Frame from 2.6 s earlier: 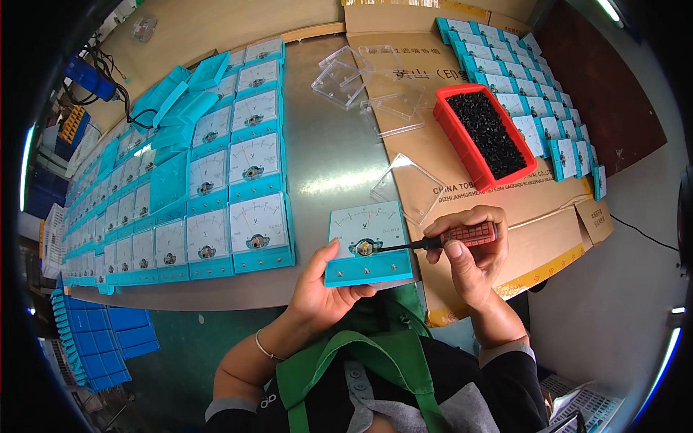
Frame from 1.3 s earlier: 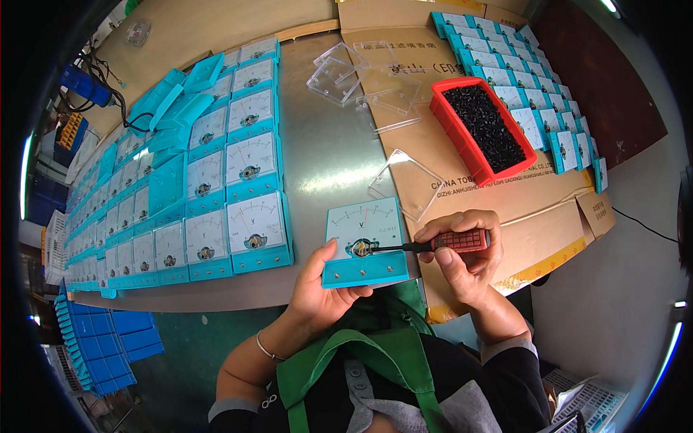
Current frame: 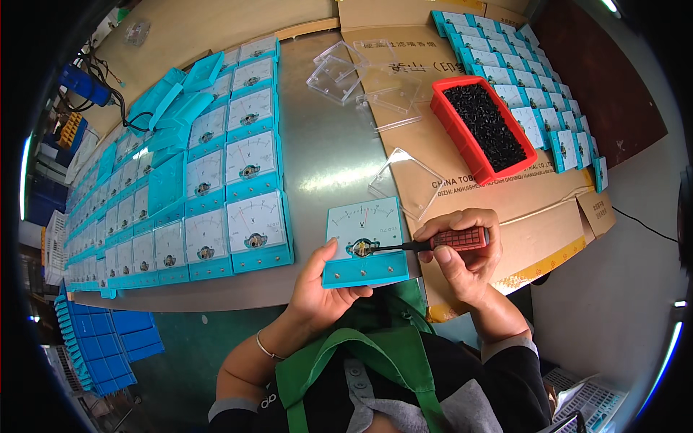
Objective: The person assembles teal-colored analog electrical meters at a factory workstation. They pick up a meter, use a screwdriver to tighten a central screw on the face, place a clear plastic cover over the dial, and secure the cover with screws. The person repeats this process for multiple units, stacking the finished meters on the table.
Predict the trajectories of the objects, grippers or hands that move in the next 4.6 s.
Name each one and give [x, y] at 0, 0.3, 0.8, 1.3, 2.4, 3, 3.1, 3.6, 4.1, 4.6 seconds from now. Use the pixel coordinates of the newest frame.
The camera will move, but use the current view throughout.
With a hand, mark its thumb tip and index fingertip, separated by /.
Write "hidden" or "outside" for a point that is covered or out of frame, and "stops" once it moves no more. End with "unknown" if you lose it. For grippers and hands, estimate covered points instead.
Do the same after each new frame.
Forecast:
red-handled screwdriver: [435, 244] [435, 244] [435, 243] [438, 243] [435, 249] [433, 249] [433, 250] [440, 256] [433, 257] [433, 258]
right hand: [438, 254]/[455, 225] [438, 254]/[455, 225] [438, 253]/[456, 224] [441, 252]/[459, 224] [437, 257]/[456, 229] [435, 259]/[453, 231] [434, 260]/[454, 232] [440, 267]/[463, 238] [431, 266]/[454, 241] [430, 268]/[453, 240]

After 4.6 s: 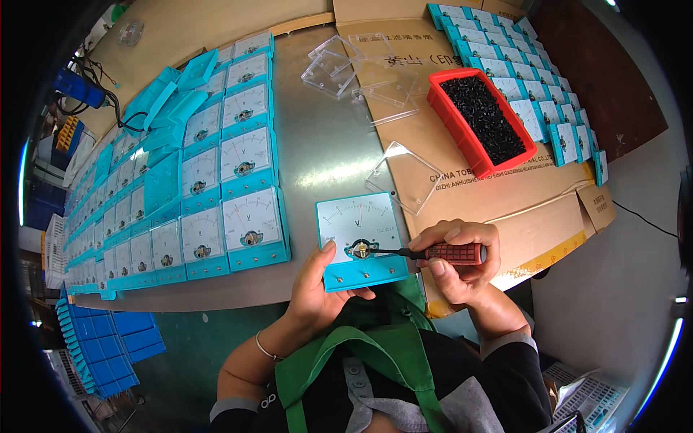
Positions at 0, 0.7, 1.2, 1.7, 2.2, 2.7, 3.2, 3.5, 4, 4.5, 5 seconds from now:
red-handled screwdriver: [431, 254] [430, 254] [433, 254] [429, 256] [444, 248] [452, 224] [448, 227] [446, 229] [459, 205] [457, 194] [456, 194]
right hand: [428, 264]/[451, 236] [427, 263]/[449, 236] [431, 262]/[453, 234] [428, 265]/[451, 237] [447, 255]/[468, 224] [469, 222]/[479, 198] [464, 227]/[472, 200] [460, 230]/[469, 203] [479, 197]/[478, 177] [475, 184]/[474, 169] [474, 185]/[473, 170]

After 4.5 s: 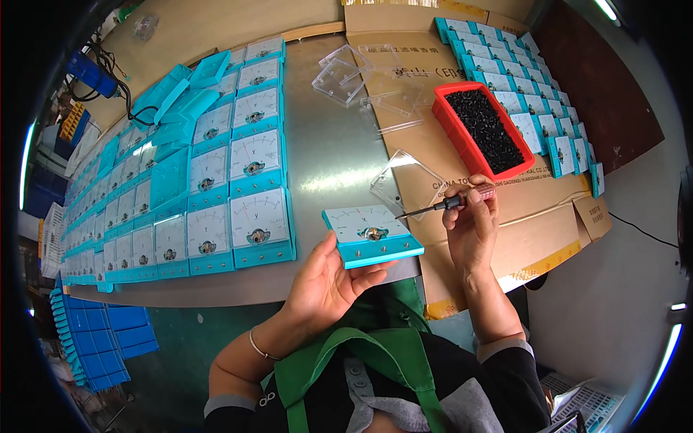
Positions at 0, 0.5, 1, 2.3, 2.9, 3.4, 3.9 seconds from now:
teal analog voltmeter: [371, 234] [373, 237] [372, 240] [365, 240] [356, 227] [130, 78] hidden
red-handled screwdriver: [458, 200] [458, 201] [456, 202] [451, 204] [451, 203] [445, 203] [443, 207]
left hand: [327, 229]/[372, 232] [327, 232]/[371, 234] [324, 234]/[370, 238] [322, 234]/[358, 236] [303, 225]/[356, 227] [124, 116]/[138, 86] unknown
right hand: [476, 191]/[475, 177] [475, 192]/[474, 178] [475, 193]/[473, 180] [470, 194]/[466, 180] [473, 191]/[469, 179] [465, 189]/[459, 179] [460, 189]/[453, 181]

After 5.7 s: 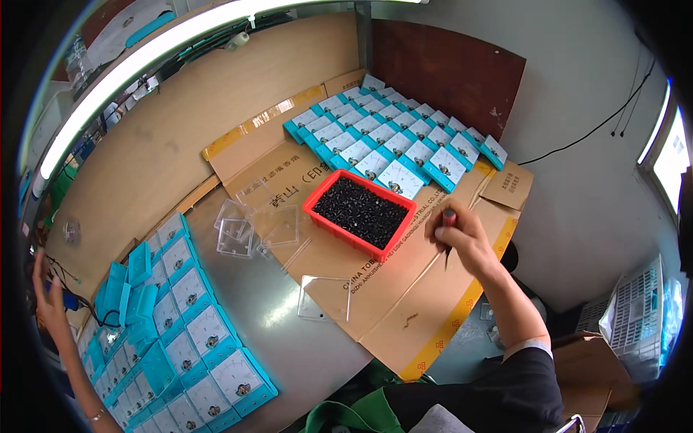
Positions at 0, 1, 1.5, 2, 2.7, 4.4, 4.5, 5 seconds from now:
red-handled screwdriver: [448, 229] [448, 184] [343, 355] [339, 370] [336, 359] [354, 304] [350, 318] [334, 344]
teal analog voltmeter: hidden hidden [273, 347] [274, 355] [271, 353] [311, 375] [309, 381] [309, 365]
clear plastic dial cover: [325, 299] [325, 299] [325, 299] [325, 299] [325, 299] [325, 305] [312, 325] [295, 356]
right hand: [439, 233]/[434, 223] [433, 183]/[436, 180] [322, 359]/[306, 350] [317, 375]/[300, 368] [327, 358]/[307, 349] [350, 319]/[331, 292] [342, 333]/[318, 308] [334, 372]/[303, 347]

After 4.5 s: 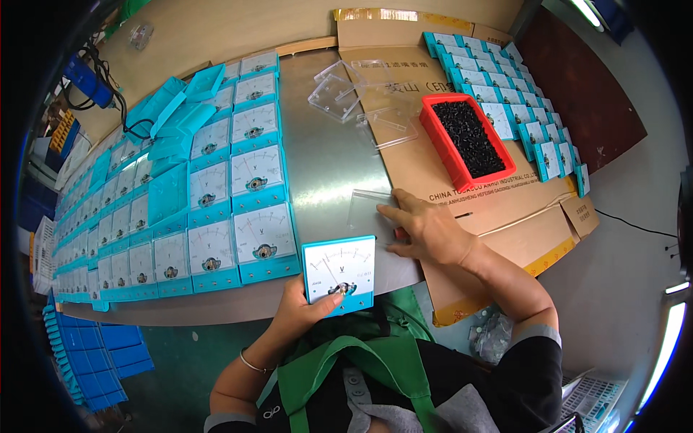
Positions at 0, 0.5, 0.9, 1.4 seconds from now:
red-handled screwdriver: [417, 228] [407, 245] [409, 250] [399, 255]
teal analog voltmeter: [340, 276] [354, 257] [361, 261] [353, 257]
clear plastic dial cover: [372, 216] [351, 239] [359, 246] [351, 244]
left hand: [339, 295]/[337, 273] [306, 248]/[346, 244] [311, 249]/[351, 247] [342, 265]/[354, 249]
right hand: [398, 241]/[391, 202] [388, 276]/[369, 233] [391, 279]/[371, 240] [384, 274]/[366, 233]

